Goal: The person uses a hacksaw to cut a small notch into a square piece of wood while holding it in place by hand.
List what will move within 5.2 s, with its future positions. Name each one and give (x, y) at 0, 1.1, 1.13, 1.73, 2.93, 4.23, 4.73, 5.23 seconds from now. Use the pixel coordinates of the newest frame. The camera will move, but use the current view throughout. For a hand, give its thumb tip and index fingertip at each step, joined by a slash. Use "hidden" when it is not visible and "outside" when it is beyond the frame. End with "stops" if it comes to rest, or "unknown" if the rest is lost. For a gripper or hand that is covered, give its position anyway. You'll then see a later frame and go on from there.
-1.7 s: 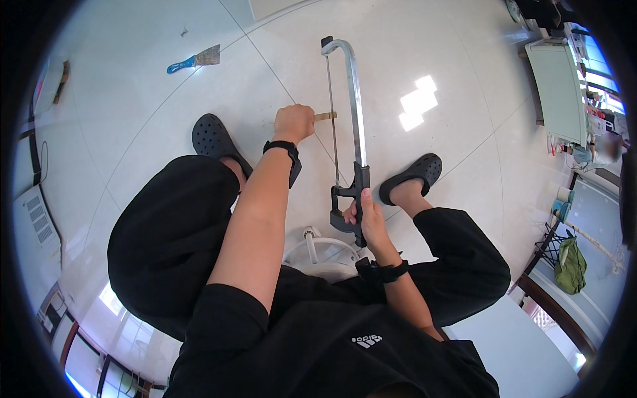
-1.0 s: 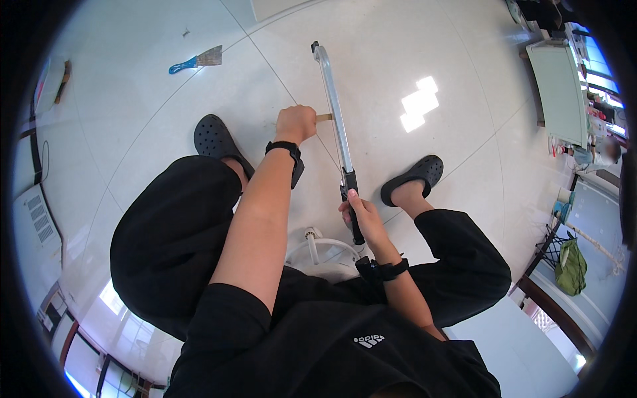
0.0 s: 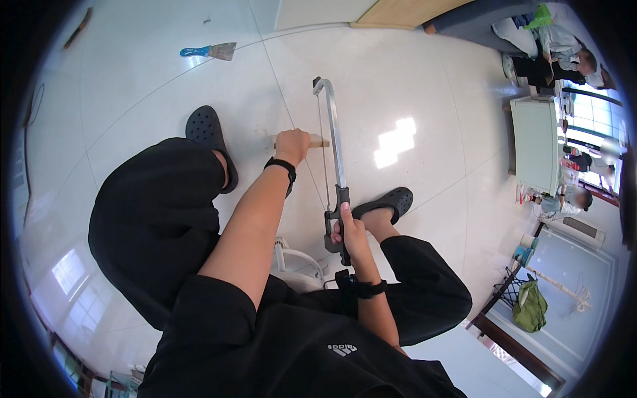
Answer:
hacksaw with silver frame and black handle: (338, 167) (332, 154) (334, 154) (338, 151) (337, 154) (339, 168) (340, 174) (348, 166)
left hand: (298, 144)/(300, 146) (299, 139)/(300, 140) (299, 139)/(300, 140) (313, 139)/(305, 140) (313, 136)/(309, 142) (297, 139)/(299, 139) (299, 137)/(299, 138) (297, 145)/(299, 147)
right hand: (345, 204)/(337, 232) (341, 192)/(333, 221) (342, 192)/(334, 221) (345, 187)/(335, 216) (343, 190)/(335, 218) (347, 206)/(338, 236) (345, 210)/(338, 240) (350, 198)/(341, 227)

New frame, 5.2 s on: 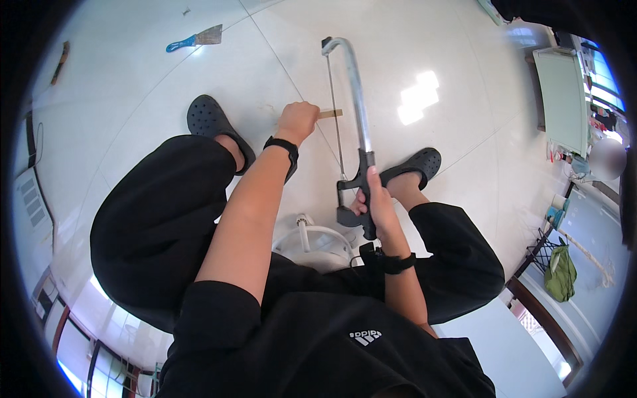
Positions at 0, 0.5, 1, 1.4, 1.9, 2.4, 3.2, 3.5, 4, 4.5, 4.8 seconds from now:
hacksaw with silver frame and black handle: (363, 133) (350, 115) (347, 134) (349, 132) (355, 148) (351, 144) (356, 142) (358, 148) (345, 130) (351, 107) (345, 93)
left hand: (307, 115)/(310, 117) (310, 114)/(312, 116) (311, 109)/(308, 108) (305, 109)/(308, 109) (307, 114)/(310, 115) (311, 122)/(315, 125) (312, 117)/(316, 118) (314, 127)/(317, 126) (315, 136)/(318, 136) (316, 124)/(315, 127) (319, 116)/(317, 117)
right hand: (369, 169)/(363, 201) (356, 152)/(352, 184) (357, 174)/(357, 206) (358, 165)/(358, 198) (365, 184)/(362, 218) (358, 178)/(357, 211) (367, 178)/(358, 210) (368, 185)/(366, 215) (356, 158)/(357, 190) (356, 133)/(346, 165) (349, 135)/(341, 164)

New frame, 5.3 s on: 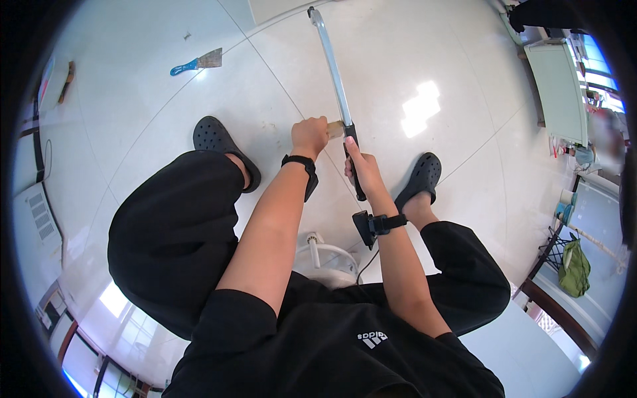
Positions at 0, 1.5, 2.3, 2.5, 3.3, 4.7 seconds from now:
hacksaw with silver frame and black handle: (341, 102) (353, 134) (359, 141) (361, 146) (367, 161) (361, 138)
left hand: (324, 132)/(321, 131) (323, 135)/(322, 136) (322, 136)/(323, 139) (322, 136)/(323, 138) (322, 135)/(323, 138) (326, 141)/(324, 143)
right hand: (349, 140)/(349, 171) (368, 180)/(367, 209) (372, 178)/(371, 207) (373, 183)/(373, 212) (383, 199)/(381, 230) (369, 168)/(367, 198)

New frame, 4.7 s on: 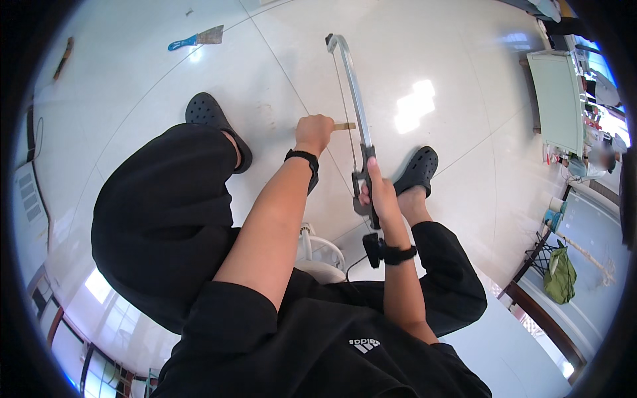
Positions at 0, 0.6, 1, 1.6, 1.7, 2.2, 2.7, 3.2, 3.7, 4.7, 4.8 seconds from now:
hacksaw with silver frame and black handle: (363, 127) (363, 167) (365, 175) (365, 176) (362, 173) (359, 175) (362, 174) (387, 168) (378, 151) (374, 114) (375, 113)
square piece of wood: (327, 127) (318, 122) (322, 121) (323, 125) (320, 122) (324, 121) (326, 124) (331, 131) (338, 135) stops
left hand: (324, 128)/(322, 131) (322, 118)/(319, 121) (323, 125)/(318, 123) (326, 128)/(320, 124) (326, 128)/(319, 124) (331, 126)/(323, 124) (327, 125)/(325, 126) (332, 131)/(329, 133) (335, 135)/(337, 138) stops
right hand: (370, 159)/(366, 190) (371, 207)/(364, 237) (370, 215)/(362, 245) (372, 215)/(364, 245) (371, 215)/(364, 246) (370, 217)/(367, 246) (375, 219)/(375, 246) (395, 207)/(389, 236) (384, 184)/(376, 215) (379, 142)/(371, 174) (379, 143)/(371, 174)

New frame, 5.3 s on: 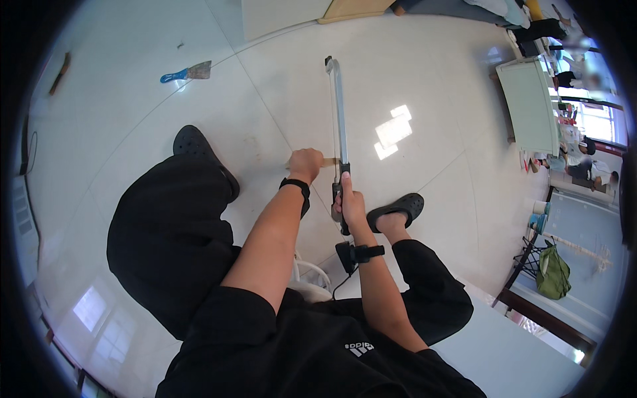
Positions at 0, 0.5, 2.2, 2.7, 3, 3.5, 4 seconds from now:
hacksaw with silver frame and black handle: (343, 145) (347, 192) (363, 141) (345, 141) (349, 140) (345, 145) (340, 165)
right hand: (346, 174)/(340, 203) (353, 227)/(346, 253) (367, 173)/(357, 206) (349, 167)/(345, 196) (352, 164)/(347, 194) (347, 170)/(341, 200) (340, 197)/(337, 226)

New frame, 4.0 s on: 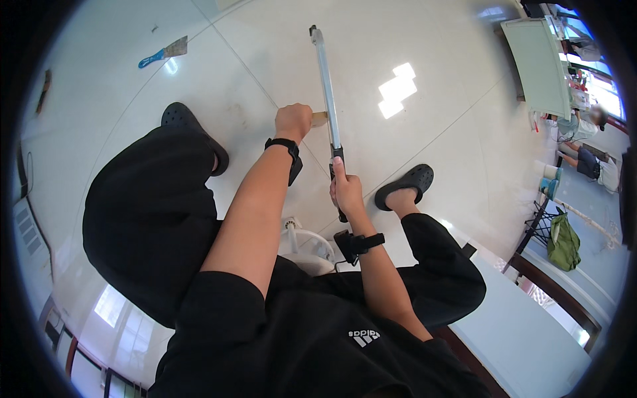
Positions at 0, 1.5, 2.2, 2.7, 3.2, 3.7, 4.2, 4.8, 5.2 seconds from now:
hacksaw with silver frame and black handle: (332, 123) (349, 161) (349, 195) (354, 201) (354, 205) (346, 199) (341, 197) stops
square piece of wood: (307, 121) (298, 120) (301, 133) (304, 137) (303, 141) (310, 153) (303, 148) (299, 146) (294, 143)
left hand: (304, 120)/(303, 121) (300, 119)/(295, 116) (300, 132)/(299, 134) (301, 142)/(299, 141) (299, 148)/(300, 148) (306, 159)/(309, 154) (299, 152)/(304, 142) (295, 156)/(304, 144) (288, 155)/(298, 139)
right hand: (336, 159)/(334, 190) (362, 199)/(360, 228) (354, 237)/(346, 255) (359, 237)/(350, 260) (361, 237)/(351, 261) (351, 232)/(344, 254) (347, 231)/(338, 253) (343, 230)/(333, 252) (339, 226)/(329, 243)

